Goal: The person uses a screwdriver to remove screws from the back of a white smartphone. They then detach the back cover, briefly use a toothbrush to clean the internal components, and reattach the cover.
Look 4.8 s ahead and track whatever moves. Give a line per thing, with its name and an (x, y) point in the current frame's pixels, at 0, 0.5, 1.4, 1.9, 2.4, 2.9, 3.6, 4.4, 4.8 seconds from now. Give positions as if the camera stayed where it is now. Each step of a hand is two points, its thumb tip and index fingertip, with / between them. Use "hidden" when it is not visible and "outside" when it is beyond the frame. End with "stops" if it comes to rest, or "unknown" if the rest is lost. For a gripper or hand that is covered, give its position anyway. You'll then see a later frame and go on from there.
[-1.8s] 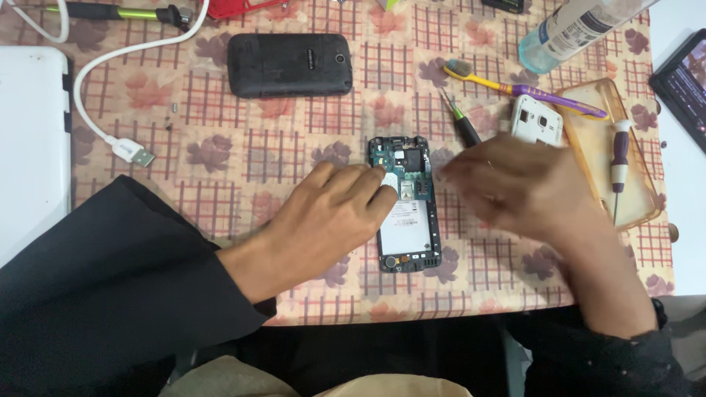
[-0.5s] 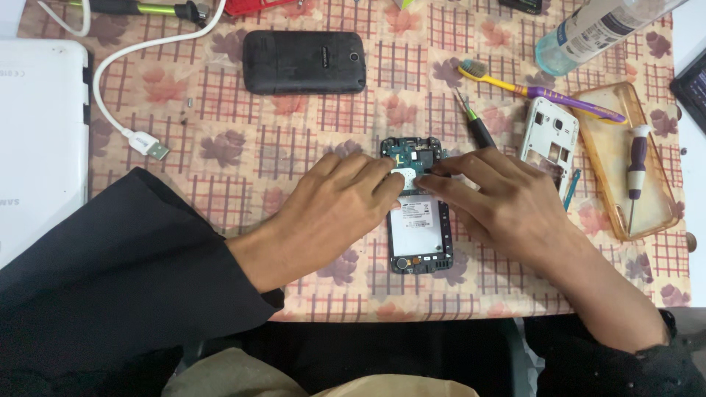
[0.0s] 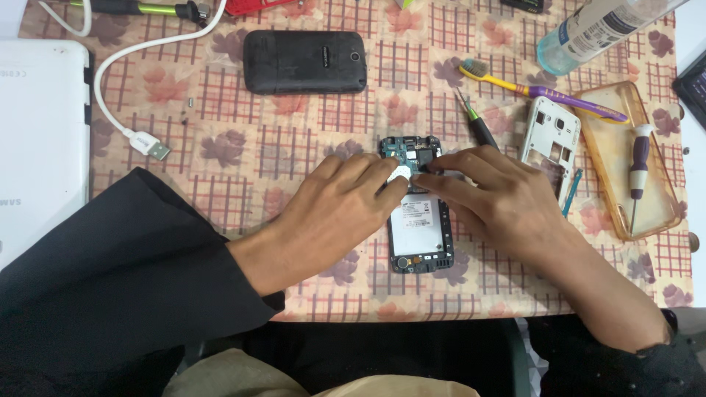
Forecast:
opened smartphone body: (416, 205) (418, 205) (420, 202) (420, 202) (416, 195) (418, 196) (416, 194) (415, 189) (415, 189)
small blue circuit board: (571, 193) (571, 193) (549, 202) (558, 194) (504, 227) (445, 264) (427, 262) (432, 252) (428, 253)
left hand: (372, 197)/(391, 176) (368, 203)/(391, 177) (409, 291)/(392, 176) (407, 279)/(391, 176) (403, 275)/(393, 174) (403, 275)/(391, 175) (402, 271)/(391, 171) (403, 256)/(401, 252) (398, 259)/(391, 258)
right hand: (436, 191)/(422, 181) (457, 183)/(427, 182) (551, 195)/(561, 192) (563, 204)/(577, 195) (440, 279)/(438, 263) (463, 276)/(448, 260) (472, 250)/(443, 262) (472, 250)/(443, 258) (467, 263)/(437, 260)

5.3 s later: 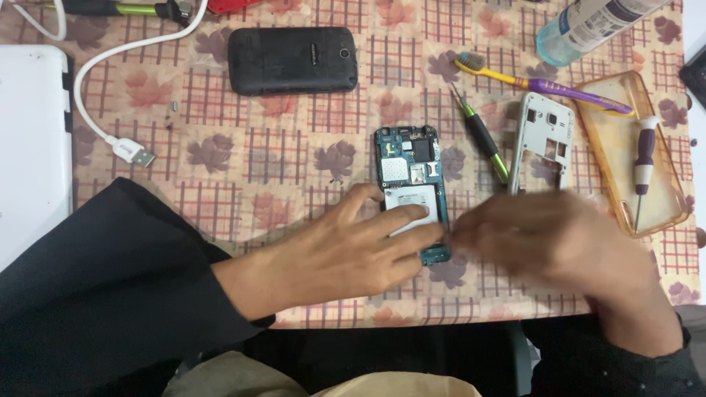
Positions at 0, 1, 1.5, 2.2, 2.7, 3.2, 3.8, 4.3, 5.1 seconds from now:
opened smartphone body: (411, 195) (400, 218) (400, 218) (400, 218) (400, 218) (400, 218) (413, 211) (407, 210) (401, 213)
white phone midframe cover: (542, 152) (542, 152) (556, 189) (529, 197) (412, 202) (416, 201) (420, 197) (416, 197) (411, 198)
green and black screwdriver: (480, 135) (581, 95) (563, 115) (549, 119) (453, 143) (459, 171) (476, 153) (471, 156) (457, 159)
left hand: (404, 260)/(395, 253) (392, 184)/(376, 182) (378, 196)/(372, 188) (375, 181)/(390, 150) (415, 228)/(394, 179) (408, 241)/(389, 162) (396, 284)/(380, 156) (395, 284)/(396, 160) (383, 293)/(397, 158)
right hand: (471, 229)/(468, 234) (614, 122)/(599, 70) (565, 166)/(554, 109) (537, 184)/(537, 118) (429, 180)/(437, 141) (452, 211)/(459, 176) (469, 256)/(482, 163) (475, 254)/(479, 158) (464, 259)/(477, 143)

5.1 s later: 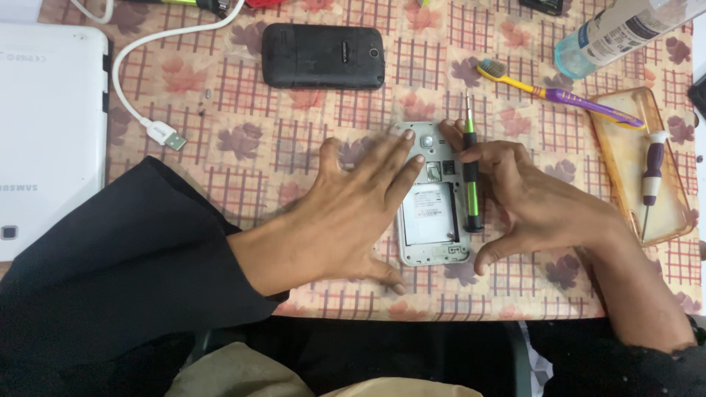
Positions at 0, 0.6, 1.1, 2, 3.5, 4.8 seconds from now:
opened smartphone body: (431, 201) (429, 200) (438, 201) (453, 202) (566, 231) (524, 201)
white phone midframe cover: (432, 192) (431, 195) (434, 196) (436, 197) (494, 235) (481, 195)
green and black screwdriver: (470, 161) (467, 162) (443, 225) (417, 207) (628, 260) (565, 176)
left hand: (395, 288)/(415, 156) (400, 286)/(413, 161) (414, 283)/(407, 170) (416, 269)/(422, 171) (425, 205)/(438, 193) (409, 141)/(412, 83)
right hand: (473, 259)/(492, 146) (458, 263)/(482, 149) (451, 313)/(454, 252) (463, 270)/(457, 263) (531, 284)/(568, 270) (530, 231)/(563, 228)

